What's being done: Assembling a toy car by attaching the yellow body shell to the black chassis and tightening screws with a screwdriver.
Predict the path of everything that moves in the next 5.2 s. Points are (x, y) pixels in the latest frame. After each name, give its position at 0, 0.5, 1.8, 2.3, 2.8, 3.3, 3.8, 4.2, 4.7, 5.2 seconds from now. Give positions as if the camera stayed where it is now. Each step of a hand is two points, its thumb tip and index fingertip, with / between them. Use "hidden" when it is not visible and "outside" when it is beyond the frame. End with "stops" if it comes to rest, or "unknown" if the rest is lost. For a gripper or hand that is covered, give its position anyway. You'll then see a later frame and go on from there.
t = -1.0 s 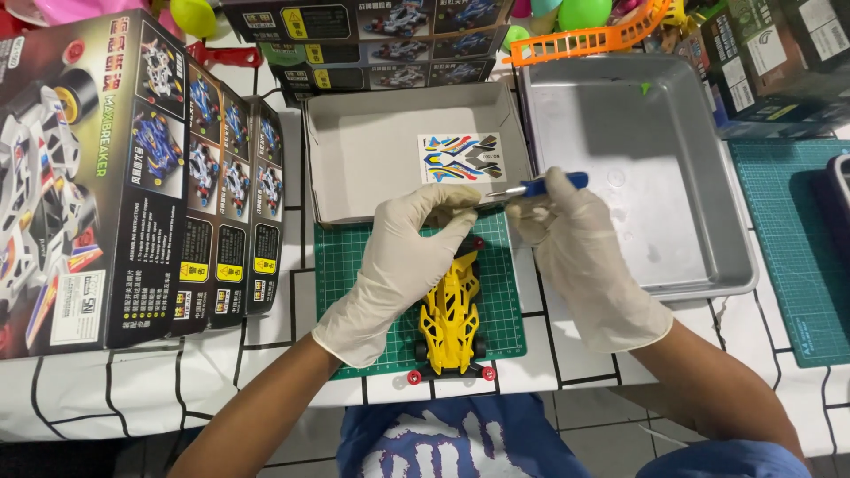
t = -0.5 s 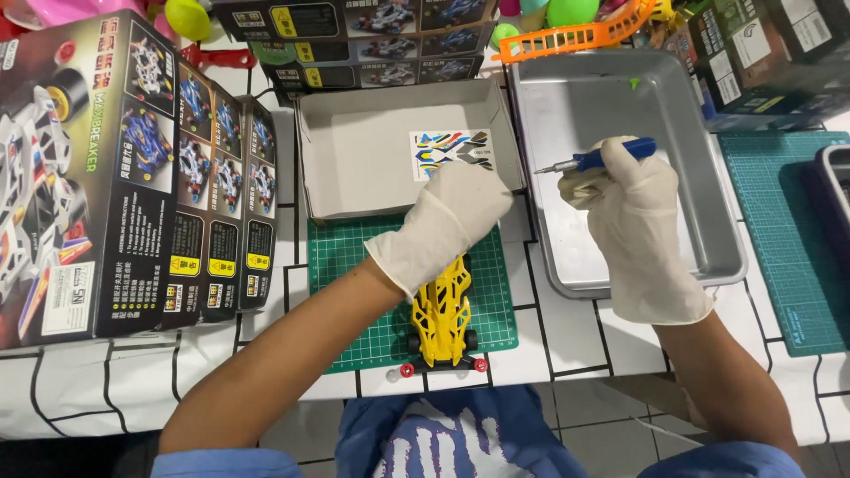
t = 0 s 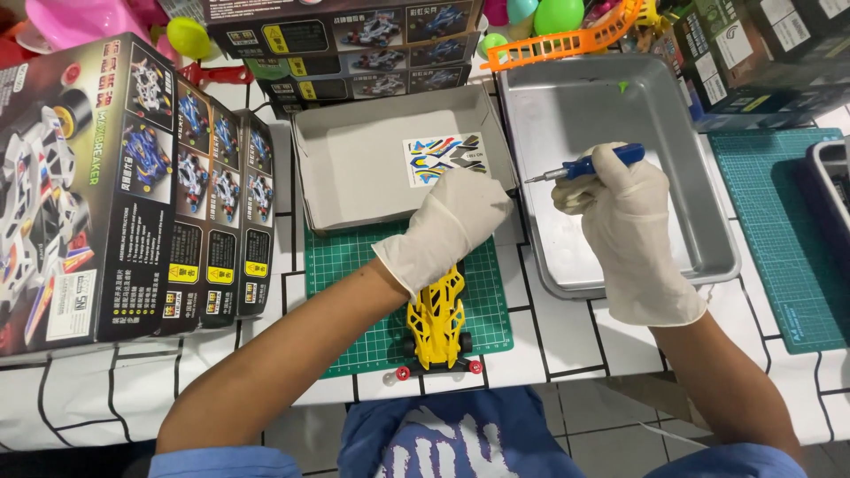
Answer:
blue-handled screwdriver: (586, 165) (585, 165) (589, 160) (586, 157) (528, 196) (505, 215) (502, 215) (498, 216) (495, 213) (486, 214)
left hand: (479, 203)/(483, 214) (480, 197)/(478, 212) (301, 366)/(300, 353) unknown
right hand: (584, 158)/(580, 176) (590, 153)/(581, 177) (601, 146)/(586, 162) (595, 139)/(586, 160) (521, 187)/(521, 188) (500, 212)/(500, 210) (498, 214)/(494, 213) (495, 216)/(489, 215) (477, 224)/(486, 177) (490, 210)/(483, 187)

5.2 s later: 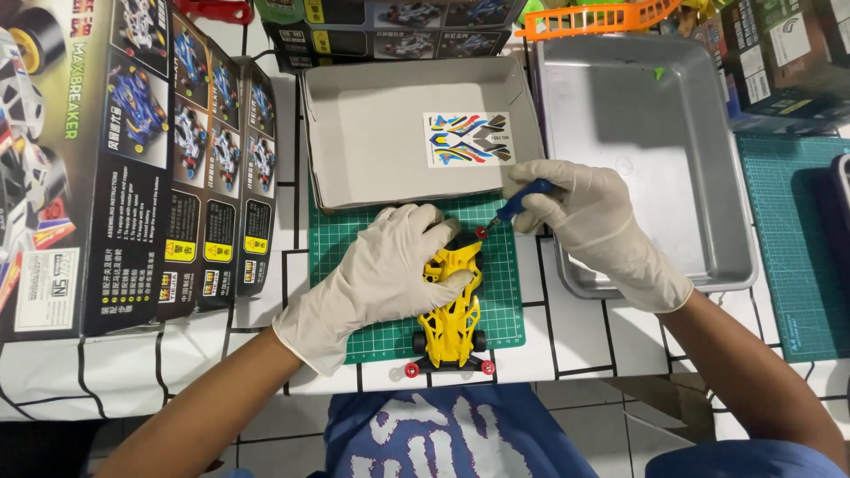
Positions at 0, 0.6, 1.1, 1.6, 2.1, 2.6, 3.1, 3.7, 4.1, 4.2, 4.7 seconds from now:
blue-handled screwdriver: (518, 203) (521, 207) (549, 198) (556, 266) (521, 304) (522, 302) (520, 314) (484, 355) (469, 364) (466, 368) (479, 232)
yellow toy car with black chassis: (450, 299) (450, 299) (446, 296) (428, 289) (423, 291) (422, 289) (422, 290) (426, 282) (427, 280) (426, 279) (451, 297)
left hand: (465, 280)/(455, 232) (463, 280)/(455, 233) (454, 277)/(436, 227) (467, 311)/(424, 251) (467, 339)/(465, 280) (467, 340)/(463, 281) (465, 340)/(464, 281) (437, 303)/(463, 276) (440, 300)/(465, 274) (454, 319)/(464, 274) (477, 355)/(472, 311)
right hand: (524, 200)/(517, 173) (520, 202)/(523, 182) (537, 184)/(554, 171) (555, 280)/(550, 261) (520, 318)/(508, 305) (521, 315)/(508, 302) (514, 334)/(504, 312) (480, 384)/(477, 348) (458, 395)/(460, 359) (451, 408)/(462, 359) (464, 230)/(467, 224)

